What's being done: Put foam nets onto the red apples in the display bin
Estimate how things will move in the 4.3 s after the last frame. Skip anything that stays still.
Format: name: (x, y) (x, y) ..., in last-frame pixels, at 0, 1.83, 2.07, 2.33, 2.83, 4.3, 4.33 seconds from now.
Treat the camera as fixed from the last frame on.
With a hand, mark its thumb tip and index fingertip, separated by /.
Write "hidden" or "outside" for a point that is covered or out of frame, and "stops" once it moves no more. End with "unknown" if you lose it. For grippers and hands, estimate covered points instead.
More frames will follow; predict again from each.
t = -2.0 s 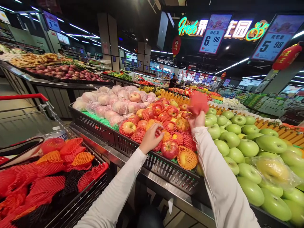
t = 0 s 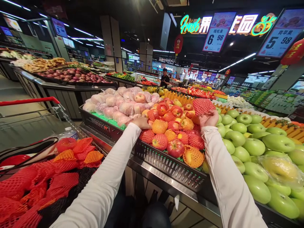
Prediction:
red foam net: (203, 106) (202, 111) (204, 108) (190, 113) (186, 117) (180, 111) (181, 111)
red apple: hidden (148, 118) (145, 112) (165, 100) (178, 113) stops
left hand: (152, 129)/(149, 122) (152, 121)/(147, 117) (150, 114)/(144, 111) (169, 101)/(162, 99) (180, 112)/(181, 110) (173, 105)/(175, 113) (174, 106)/(176, 114)
right hand: (208, 107)/(208, 111) (201, 111)/(205, 109) (206, 106)/(200, 107) (190, 112)/(185, 108) (178, 120)/(177, 112) (184, 113)/(191, 101) (182, 115)/(190, 101)

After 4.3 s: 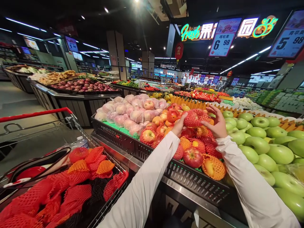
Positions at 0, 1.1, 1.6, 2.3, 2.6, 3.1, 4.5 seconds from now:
red apple: (191, 119) hidden (200, 119) stops
left hand: (188, 113)/(189, 120) (191, 119)/(189, 116) (191, 119)/(190, 117) (193, 121)/(192, 120) (195, 133)/(195, 134) (131, 165)/(134, 162) unknown

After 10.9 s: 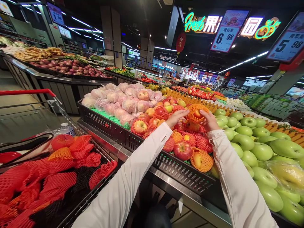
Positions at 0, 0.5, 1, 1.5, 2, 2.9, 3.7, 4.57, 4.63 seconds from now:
orange foam net: (197, 113) (196, 114) (195, 114) (195, 114) (200, 115) (174, 107) (185, 117) hidden hidden
red apple: (198, 114) (198, 115) (199, 115) (199, 115) (205, 113) (174, 108) (185, 118) hidden hidden
left hand: (191, 111)/(189, 114) (192, 113)/(186, 112) (190, 117)/(188, 111) (184, 114)/(183, 109) (192, 116)/(188, 113) (177, 114)/(171, 101) (169, 116)/(164, 106) (195, 123)/(195, 106) (195, 124)/(196, 105)

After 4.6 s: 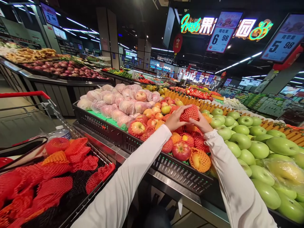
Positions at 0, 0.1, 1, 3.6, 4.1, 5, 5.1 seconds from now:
red foam net: (190, 114) (190, 115) (202, 122) (192, 111) (192, 111) hidden hidden
red apple: (190, 115) (190, 115) (202, 123) hidden hidden hidden hidden
red foam net: hidden hidden (28, 176) (25, 164) (42, 156) (202, 118) (199, 118)
left hand: (192, 122)/(193, 105) (193, 124)/(193, 105) (187, 120)/(187, 108) (43, 171)/(20, 176) (50, 163)/(37, 159) (195, 119)/(202, 117) (193, 119)/(198, 118)
right hand: (188, 117)/(189, 108) (187, 117)/(189, 109) (195, 119)/(206, 115) (190, 114)/(192, 117) (190, 114)/(192, 117) (206, 105)/(198, 107) (201, 107)/(199, 109)

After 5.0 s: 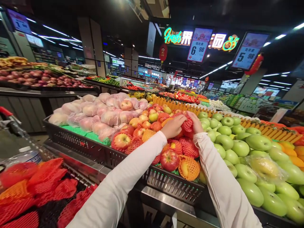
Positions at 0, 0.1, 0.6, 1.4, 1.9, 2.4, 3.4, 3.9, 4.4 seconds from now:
red foam net: (187, 124) (184, 123) (184, 119) (170, 113) (182, 119) (181, 118) (195, 118) (179, 123) (170, 131)
red apple: hidden hidden hidden hidden hidden hidden hidden (155, 108) (172, 113)
left hand: (181, 125)/(187, 123) (179, 125)/(183, 123) (173, 120)/(174, 119) (167, 109)/(165, 110) (178, 113)/(177, 113) (175, 118)/(174, 118) (155, 119)/(153, 119) (156, 107)/(149, 104) (166, 109)/(171, 106)
right hand: (189, 111)/(183, 113) (185, 113)/(184, 114) (190, 114)/(192, 116) (173, 139)/(175, 138) (186, 113)/(177, 116) (186, 117)/(185, 115) (202, 113)/(197, 111) (185, 117)/(182, 111) (170, 128)/(172, 126)

